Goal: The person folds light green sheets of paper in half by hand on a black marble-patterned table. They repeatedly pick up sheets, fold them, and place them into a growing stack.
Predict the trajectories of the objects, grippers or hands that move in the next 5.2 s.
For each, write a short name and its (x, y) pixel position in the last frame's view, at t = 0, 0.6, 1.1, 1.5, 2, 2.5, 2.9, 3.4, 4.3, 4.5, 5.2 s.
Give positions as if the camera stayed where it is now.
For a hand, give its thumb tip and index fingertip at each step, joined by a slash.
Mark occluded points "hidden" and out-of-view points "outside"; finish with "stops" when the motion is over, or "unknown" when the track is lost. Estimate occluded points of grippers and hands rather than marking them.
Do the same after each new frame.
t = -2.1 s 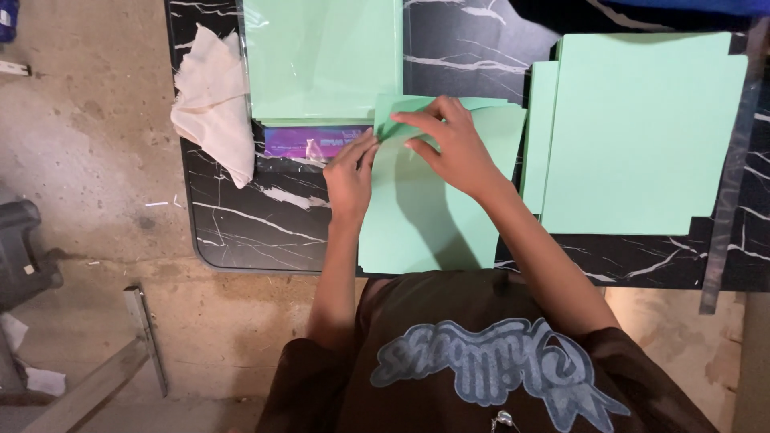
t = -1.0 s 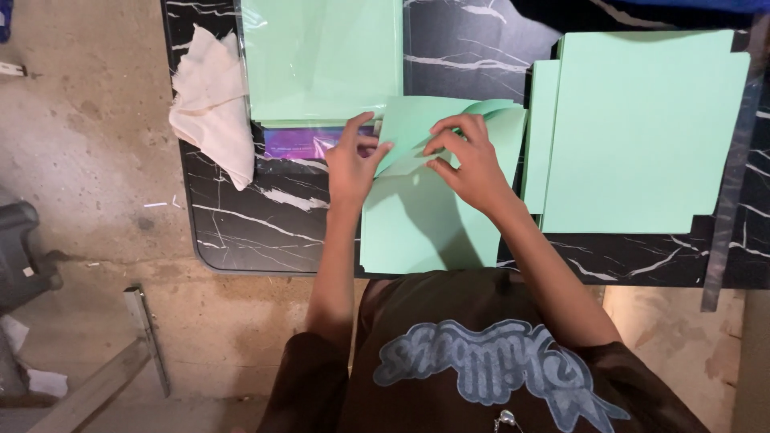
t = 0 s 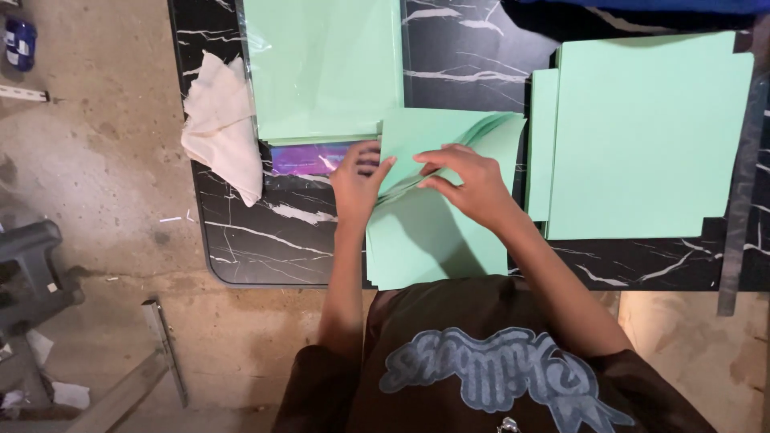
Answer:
left hand: (394, 160)/(377, 146) (377, 156)/(373, 147) (380, 154)/(375, 147) (372, 155)/(376, 145) (385, 150)/(376, 151) (378, 161)/(382, 148) (396, 154)/(381, 148) (354, 176)/(368, 148) (375, 160)/(366, 138) (378, 163)/(369, 125) (387, 147)/(373, 137)
right hand: (422, 184)/(421, 164) (427, 162)/(422, 146) (425, 161)/(420, 146) (408, 150)/(406, 141) (419, 162)/(415, 155) (404, 156)/(400, 151) (414, 172)/(410, 154) (396, 151)/(385, 119) (418, 163)/(423, 154) (413, 159)/(407, 129) (423, 176)/(423, 164)

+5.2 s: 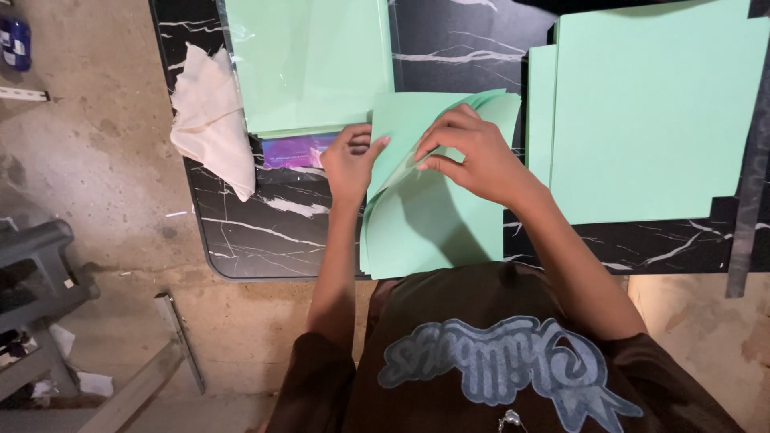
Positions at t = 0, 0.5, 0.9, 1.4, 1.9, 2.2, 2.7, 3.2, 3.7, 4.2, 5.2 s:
left hand: (386, 139)/(372, 129) (375, 153)/(367, 113) (390, 153)/(381, 119) (378, 138)/(358, 119) (384, 152)/(375, 134) (388, 149)/(377, 129) (394, 151)/(390, 141) (383, 134)/(376, 130) (385, 150)/(381, 138) (382, 137)/(372, 139) (368, 131)/(354, 126)
right hand: (420, 169)/(420, 157) (411, 158)/(403, 126) (413, 157)/(419, 142) (422, 167)/(428, 153) (407, 147)/(409, 128) (416, 148)/(423, 139) (415, 150)/(421, 140) (418, 162)/(416, 149) (409, 142)/(409, 127) (421, 166)/(422, 152) (425, 154)/(422, 144)

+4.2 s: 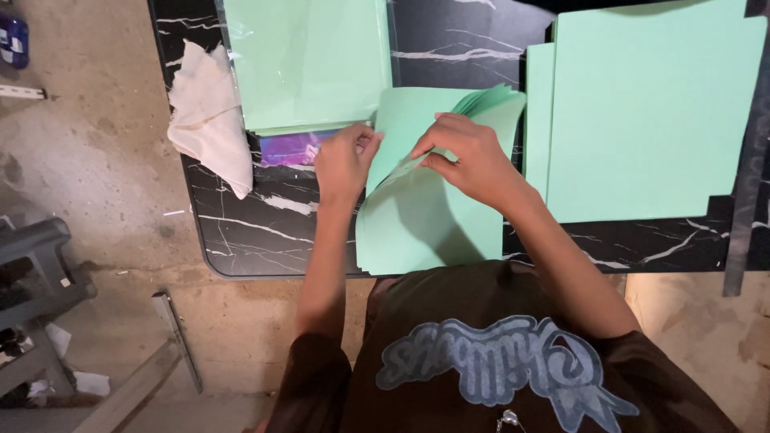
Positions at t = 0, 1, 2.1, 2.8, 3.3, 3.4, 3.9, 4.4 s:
bundle of light green paper sheets: (436, 183) (435, 177) (430, 178) (432, 181) (426, 180) (424, 179) (433, 177) (470, 178)
left hand: (381, 135)/(371, 137) (366, 130)/(352, 125) (389, 157)/(381, 144) (379, 155)/(371, 164) (373, 177)/(386, 127) (375, 174)/(384, 132) (407, 187)/(390, 148) (380, 189)/(382, 177)
right hand: (419, 163)/(420, 150) (424, 152)/(420, 142) (414, 147)/(422, 134) (421, 163)/(420, 142) (408, 158)/(409, 141) (410, 162)/(415, 147) (403, 148)/(407, 134) (578, 197)/(574, 89)

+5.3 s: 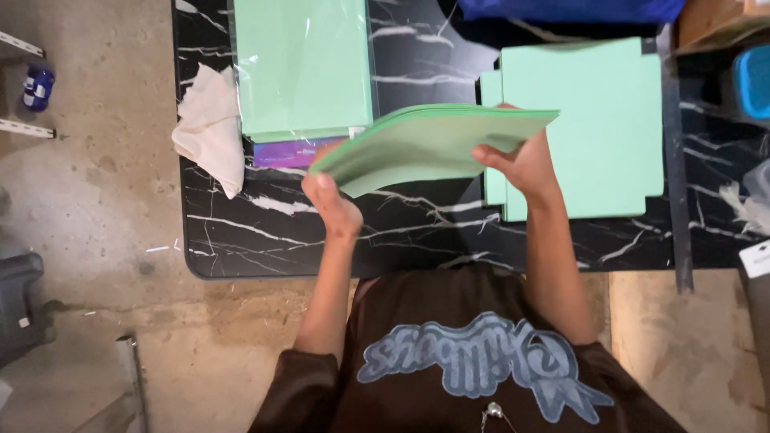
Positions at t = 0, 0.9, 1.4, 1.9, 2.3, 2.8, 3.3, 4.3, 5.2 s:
bundle of light green paper sheets: (427, 144) (427, 135) (405, 106) (388, 101) (370, 125) (432, 119) (438, 128) (447, 129) (444, 115)
left hand: (321, 179)/(345, 145) (383, 169)/(373, 167) (376, 164)/(368, 155) (376, 174)/(367, 171) (379, 177)/(372, 168) (371, 167)/(370, 159) (369, 144)/(357, 122) (374, 147)/(365, 125) (380, 163)/(376, 155)
right hand: (469, 156)/(477, 132) (453, 162)/(458, 157) (616, 229)/(634, 212) (568, 192)/(588, 162) (540, 124)/(548, 90) (475, 126)/(478, 112) (484, 138)/(498, 107) (508, 137)/(517, 113) (471, 158)/(476, 157)

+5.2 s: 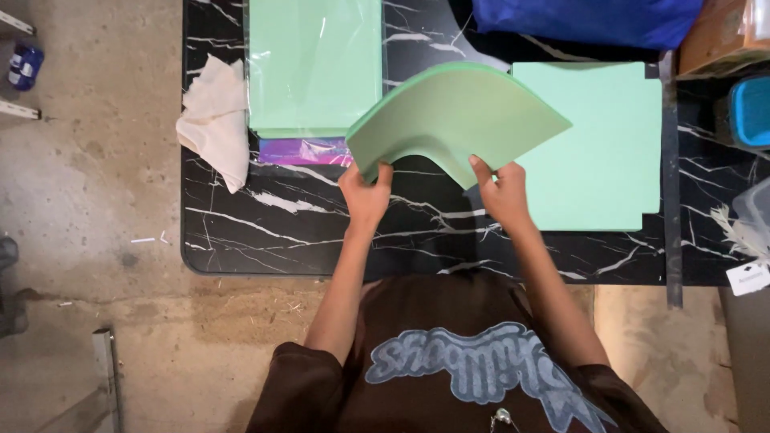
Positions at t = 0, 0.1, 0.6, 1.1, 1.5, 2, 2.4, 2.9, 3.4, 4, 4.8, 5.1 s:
bundle of light green paper sheets: (448, 115) (451, 126) (432, 145) (416, 224) (407, 217) (406, 208) (394, 141) (404, 191) (500, 175) (577, 155) stops
left hand: (383, 160)/(378, 152) (383, 163)/(380, 155) (364, 197)/(363, 195) (334, 254)/(336, 229) (316, 253)/(312, 219) (271, 196)/(329, 190) (330, 173)/(332, 160) (342, 219)/(339, 209) (422, 196)/(419, 181) (501, 179)/(485, 161) (505, 160)/(467, 150) (508, 169)/(480, 164)
right hand: (472, 159)/(476, 158) (469, 161)/(473, 161) (466, 217)/(463, 213) (465, 212)/(473, 145) (457, 210)/(455, 204) (465, 184)/(483, 166) (452, 162)/(456, 155) (444, 211)/(450, 207) (536, 221)/(539, 220) (636, 180)/(652, 165) (654, 168)/(644, 165) (651, 167)/(649, 180)

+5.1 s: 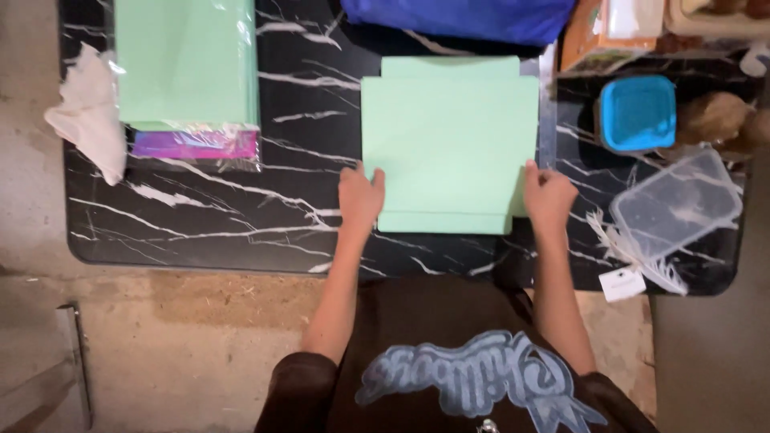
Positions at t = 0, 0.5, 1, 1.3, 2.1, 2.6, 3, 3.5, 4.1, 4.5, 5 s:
bundle of light green paper sheets: (449, 146) (442, 143) (445, 141) (447, 137) (446, 148) (445, 145) (448, 148) (435, 148) (429, 160) (418, 158) (418, 151)
left hand: (377, 164)/(358, 158) (364, 92)/(356, 111) (353, 137)/(349, 154) (358, 184)/(358, 197) (358, 217)/(357, 196) (359, 218)/(350, 206) (361, 221)/(352, 205) (350, 225)/(358, 228) (326, 218)/(363, 221) (320, 220)/(349, 223) (319, 218)/(351, 217)
right hand: (530, 160)/(536, 173) (548, 81)/(533, 98) (555, 132)/(536, 135) (533, 186)/(528, 180) (522, 224)/(528, 197) (515, 219)/(526, 210) (512, 219)/(538, 181) (483, 178)/(490, 141) (353, 98)/(372, 101) (354, 101)/(362, 100) (357, 95)/(366, 93)

